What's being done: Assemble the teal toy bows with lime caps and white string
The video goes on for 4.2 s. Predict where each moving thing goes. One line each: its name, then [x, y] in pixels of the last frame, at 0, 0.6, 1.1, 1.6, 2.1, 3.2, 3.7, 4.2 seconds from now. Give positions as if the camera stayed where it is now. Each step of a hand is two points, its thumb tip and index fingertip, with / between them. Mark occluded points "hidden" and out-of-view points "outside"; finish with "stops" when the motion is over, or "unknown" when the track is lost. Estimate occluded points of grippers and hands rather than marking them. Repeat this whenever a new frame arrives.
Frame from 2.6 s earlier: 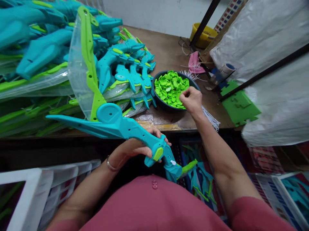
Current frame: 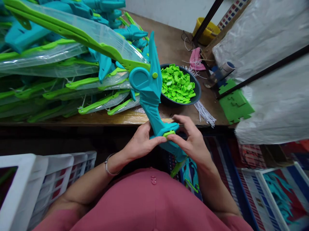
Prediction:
teal and lime toy bow: [164, 133] [166, 135] [161, 138] [155, 140] [152, 142] [153, 143] [155, 148] [145, 153]
white string: hidden hidden hidden hidden hidden [171, 124] [164, 127] [167, 131]
left hand: [169, 138]/[169, 122] [170, 140]/[167, 128] [161, 126]/[161, 127] [156, 130]/[160, 130] [156, 133]/[157, 127] [162, 134]/[161, 135] [163, 142]/[158, 149] [147, 150]/[143, 157]
right hand: [167, 135]/[171, 119] [169, 137]/[173, 128] [188, 141]/[186, 141] [200, 115]/[201, 118] [201, 118]/[199, 118] [156, 148]/[152, 150] [175, 111]/[168, 116] [206, 104]/[207, 107]

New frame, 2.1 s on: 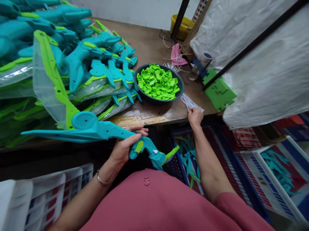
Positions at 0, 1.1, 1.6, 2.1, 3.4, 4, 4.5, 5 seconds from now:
teal and lime toy bow: [139, 144] [139, 145] [142, 149] [132, 156] hidden hidden [97, 149] [146, 151]
white string: hidden [155, 123] [148, 127] [155, 130] [171, 130] [172, 130] [162, 131] [181, 143]
left hand: [142, 134]/[142, 128] [146, 134]/[147, 135] [148, 142]/[145, 150] [133, 153]/[130, 160] unknown
right hand: [189, 111]/[188, 111] [144, 148]/[140, 151] [160, 109]/[154, 115] [190, 97]/[192, 99] [173, 130]/[171, 133] [173, 130]/[171, 133] [167, 131]/[164, 134] [184, 143]/[183, 146]

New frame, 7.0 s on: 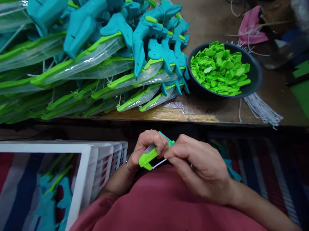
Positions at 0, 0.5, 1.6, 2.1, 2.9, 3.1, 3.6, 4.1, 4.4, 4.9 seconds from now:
teal and lime toy bow: [167, 146] [161, 145] [162, 144] [169, 150] [205, 168] [203, 167] [188, 166] [184, 162] stops
white string: [160, 163] [158, 159] [158, 158] [165, 138] [206, 141] [193, 141] [171, 136] [168, 136] [169, 138] [165, 136]
left hand: [137, 163]/[157, 157] [136, 162]/[157, 155] [138, 159]/[158, 155] [153, 132]/[164, 140] [163, 131]/[170, 121] [171, 140]/[173, 141] [167, 136]/[170, 139] [163, 130]/[163, 139] [163, 128]/[162, 140] [164, 133]/[164, 143]
right hand: [171, 156]/[166, 162] [167, 153]/[163, 159] [169, 154]/[162, 159] [166, 142]/[162, 133] [254, 144]/[246, 147] [213, 136]/[215, 139] [167, 136]/[172, 139] [164, 138]/[168, 141] [172, 135]/[167, 136] [166, 136]/[165, 137]

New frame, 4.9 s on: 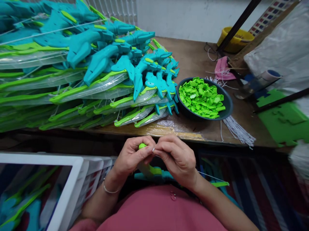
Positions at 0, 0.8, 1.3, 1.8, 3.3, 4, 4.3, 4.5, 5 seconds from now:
teal and lime toy bow: [168, 175] [170, 176] [164, 175] [166, 175] [174, 182] [176, 180] [173, 178] stops
white string: [154, 151] [156, 154] [153, 151] [154, 149] [169, 158] [160, 152] [159, 152] stops
left hand: [154, 148]/[154, 157] [154, 147]/[152, 152] [152, 143]/[150, 150] [151, 140]/[149, 148] [157, 145]/[153, 154] [156, 145]/[154, 151] [158, 145]/[159, 148] [158, 146]/[157, 148] [157, 145]/[157, 146]
right hand: [155, 150]/[154, 151] [157, 146]/[157, 151] [155, 149]/[150, 150] [159, 147]/[156, 151] [166, 154]/[168, 160] [165, 148]/[165, 153] [164, 150]/[160, 152] [163, 150]/[157, 152] [160, 148]/[160, 152]

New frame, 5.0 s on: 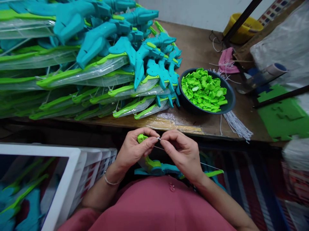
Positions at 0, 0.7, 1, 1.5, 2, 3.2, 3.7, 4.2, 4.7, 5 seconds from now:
teal and lime toy bow: [175, 171] [170, 169] [167, 168] [166, 168] [165, 168] [166, 173] [168, 171] stops
white string: [159, 144] [159, 144] [158, 147] [158, 146] [158, 146] [167, 153] [198, 163] [198, 162] [160, 147] [162, 148]
left hand: [159, 137]/[158, 138] [158, 135]/[156, 138] [158, 136]/[156, 138] [159, 137]/[157, 139] [158, 138]/[157, 140] [159, 138]/[155, 142] [158, 138]/[154, 145] [158, 141]/[153, 146] [160, 143]/[156, 150] [160, 143]/[155, 150]
right hand: [162, 140]/[162, 144] [163, 140]/[160, 143] [163, 140]/[159, 145] [163, 141]/[159, 146] [163, 141]/[160, 147] [159, 145]/[155, 144] [158, 143]/[154, 144] [159, 143]/[152, 140] [164, 146]/[162, 150] [167, 147]/[165, 151]

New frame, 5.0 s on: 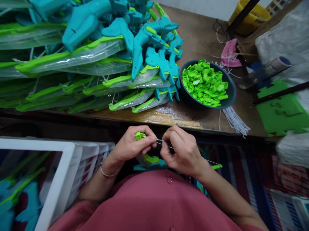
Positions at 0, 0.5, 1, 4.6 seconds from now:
teal and lime toy bow: [167, 166] [176, 167] [173, 167] hidden
right hand: [166, 141]/[163, 145] [177, 138]/[173, 141] [165, 142]/[164, 147] unknown

